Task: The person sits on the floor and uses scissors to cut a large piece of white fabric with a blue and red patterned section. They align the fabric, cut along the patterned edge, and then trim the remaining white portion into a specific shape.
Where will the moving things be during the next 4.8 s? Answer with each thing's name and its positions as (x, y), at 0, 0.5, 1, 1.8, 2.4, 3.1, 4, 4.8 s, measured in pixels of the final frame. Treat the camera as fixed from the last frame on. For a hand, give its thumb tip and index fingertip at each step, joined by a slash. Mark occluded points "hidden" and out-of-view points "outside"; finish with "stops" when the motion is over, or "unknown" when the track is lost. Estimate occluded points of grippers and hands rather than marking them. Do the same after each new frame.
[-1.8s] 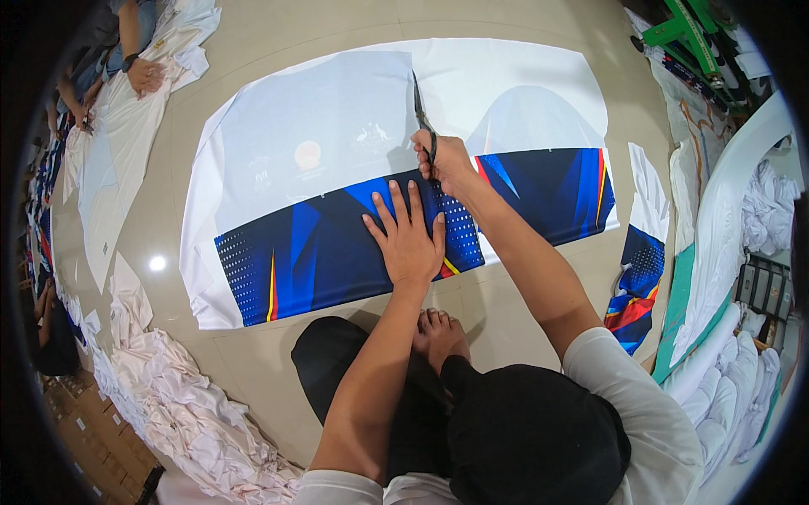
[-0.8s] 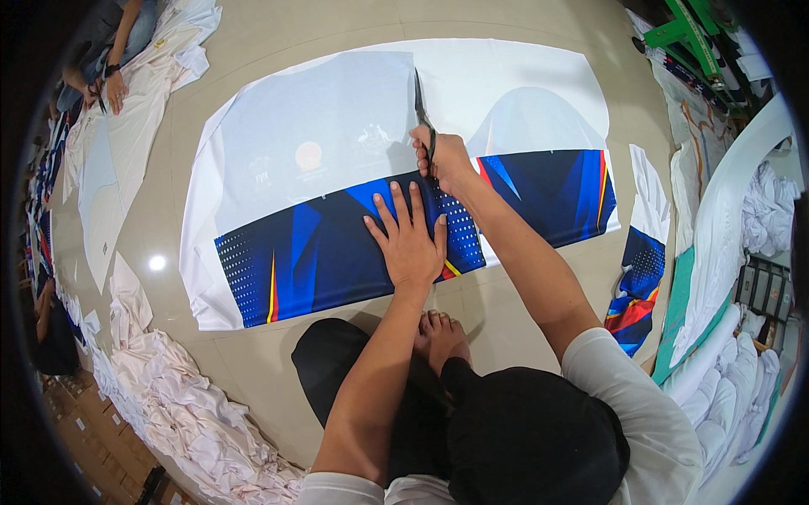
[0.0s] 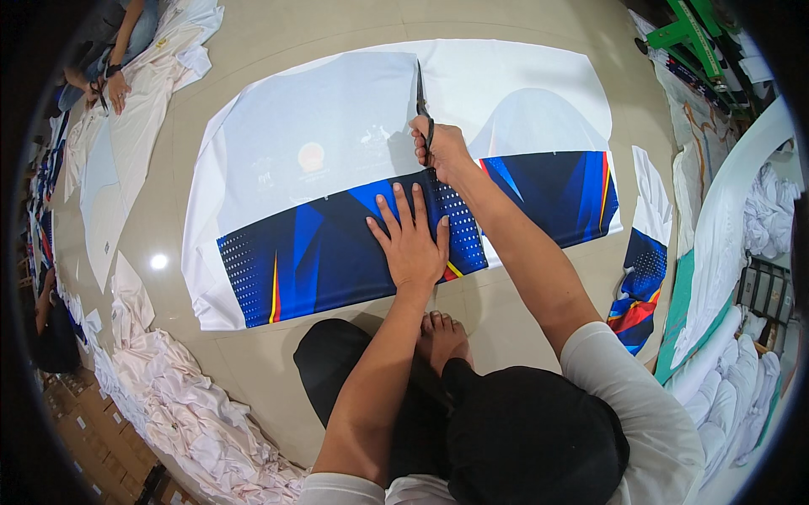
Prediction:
black scissors: (422, 110) (422, 110) (422, 96) (424, 75) (489, 58) (617, 269) (520, 145) (598, 144)
large white fabric with blue patterned panel: (331, 191) (331, 191) (331, 191) (331, 191) (331, 191) (384, 204) (416, 188) (466, 155)
small white and blue sleeve fabric piece: (541, 154) (541, 154) (541, 154) (541, 154) (544, 150) (578, 276) (580, 296) (580, 296)
right hand: (411, 123)/(415, 135) (410, 124)/(414, 135) (410, 106)/(413, 118) (410, 82)/(414, 94) (473, 83)/(495, 85) (599, 273)/(616, 280) (514, 169)/(540, 148) (583, 156)/(604, 158)

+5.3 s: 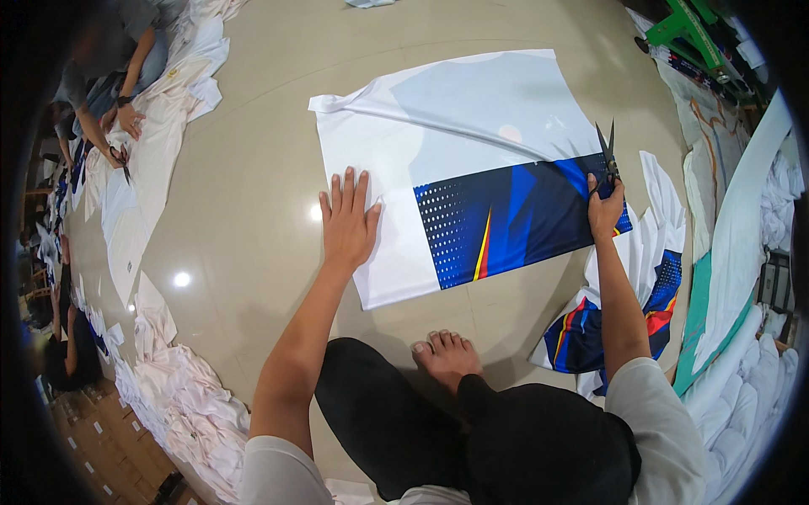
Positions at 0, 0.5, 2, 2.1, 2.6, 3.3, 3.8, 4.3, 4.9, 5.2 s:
black scissors: (611, 163) (598, 166) (605, 168) (608, 174) (485, 337) (455, 335) (453, 336) (452, 336) (453, 338) (452, 330)
left hand: (374, 205)/(362, 175) (361, 229)/(351, 200) (362, 241)/(355, 219) (382, 243)/(374, 216) (404, 250)/(387, 222) (398, 245)/(377, 217) (398, 246)/(375, 217) unknown
right hand: (590, 174)/(612, 178) (585, 185)/(610, 185) (586, 182)/(612, 184) (586, 191)/(609, 193) (480, 354)/(488, 366) (450, 352)/(453, 361) (445, 349)/(451, 360) (444, 350)/(452, 360) (446, 353)/(456, 364) (446, 345)/(452, 357)

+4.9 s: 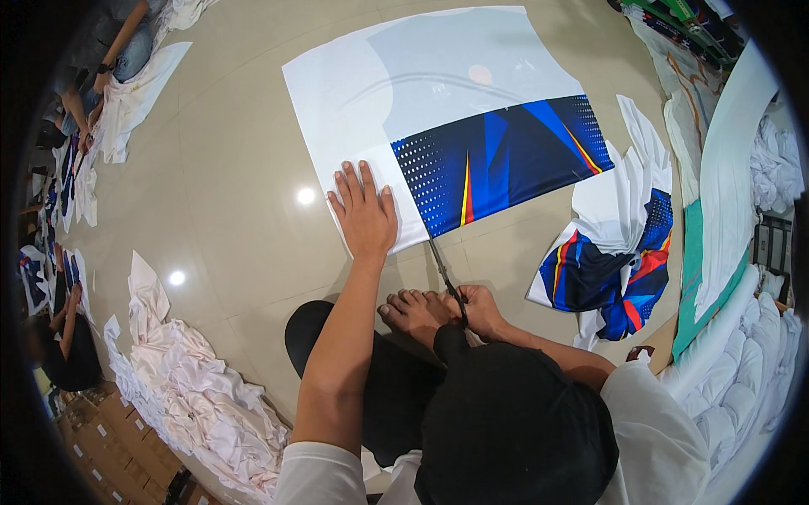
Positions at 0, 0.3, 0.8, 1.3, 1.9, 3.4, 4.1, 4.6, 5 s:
black scissors: (447, 280) (446, 272) (443, 266) (442, 266) (438, 252) (433, 237) (427, 221) stops
right hand: (441, 296)/(452, 309) (441, 288)/(448, 301) (434, 277)/(448, 294) (435, 279)/(445, 292) (430, 264)/(440, 279) (424, 249)/(433, 260) (417, 231)/(429, 244) stops

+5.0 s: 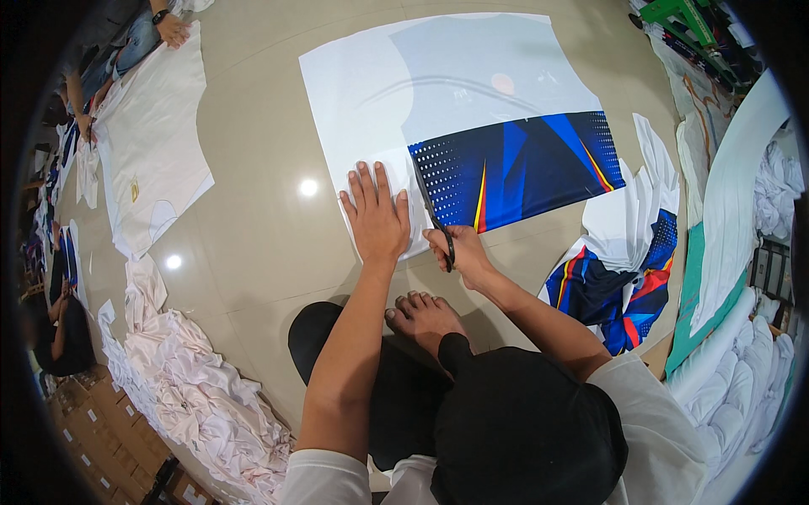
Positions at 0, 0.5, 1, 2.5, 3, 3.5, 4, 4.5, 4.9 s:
black scissors: (437, 223) (435, 215) (436, 214) (425, 188) (533, 192) (552, 82) (538, 65) (424, 288) (449, 262)
large white fabric with blue patterned panel: (460, 128) (460, 128) (460, 128) (460, 128) (462, 124) (440, 138) (442, 131) (440, 127) (438, 126)
right hand: (426, 232)/(436, 246) (424, 223)/(433, 236) (424, 225)/(434, 237) (414, 201)/(424, 212) (520, 177)/(529, 191) (537, 94)/(567, 92) (515, 88)/(545, 80) (445, 291)/(446, 274) (440, 286)/(453, 273)

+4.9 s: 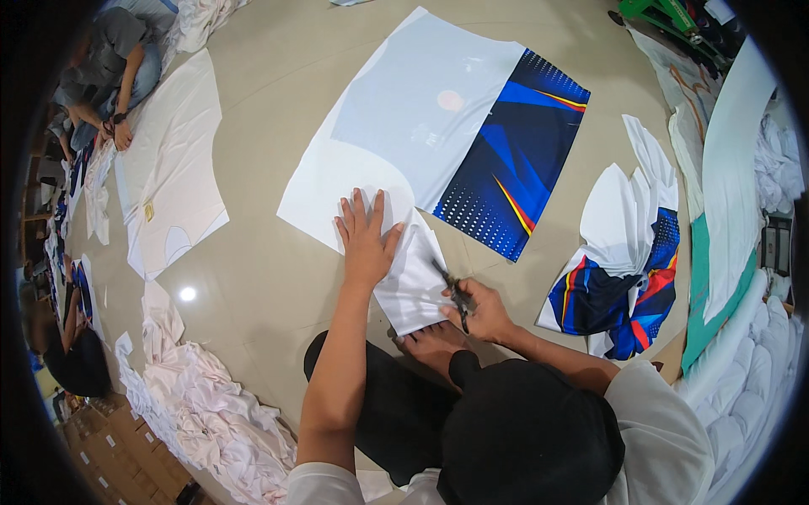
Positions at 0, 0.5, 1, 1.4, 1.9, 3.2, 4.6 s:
black scissors: (451, 285) (437, 275) (423, 254) (423, 251) (423, 250) (434, 253) (441, 232)
left hand: (400, 228)/(377, 191) (401, 232)/(366, 197) stops
right hand: (444, 309)/(456, 295) (429, 290)/(434, 307) (412, 265)/(417, 282) (410, 264)/(414, 278) (410, 263)/(415, 277) (424, 270)/(431, 282) (437, 251)/(447, 259)

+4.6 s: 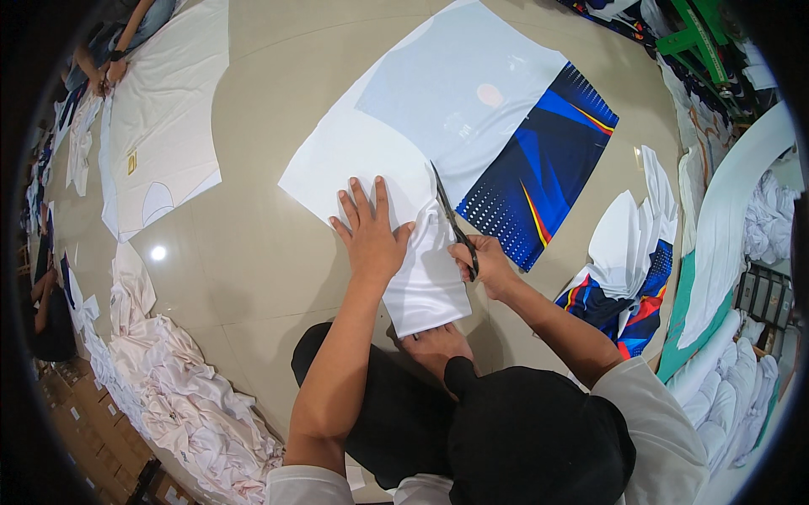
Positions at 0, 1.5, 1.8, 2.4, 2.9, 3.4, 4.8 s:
black scissors: (456, 229) (458, 203) (463, 201) (467, 199) (460, 183) (456, 176) (445, 159)
right hand: (450, 248)/(458, 258) (460, 225)/(469, 234) (464, 224)/(475, 231) (470, 222)/(484, 229) (465, 203)/(476, 213) (464, 197)/(477, 206) (455, 182)/(470, 186)

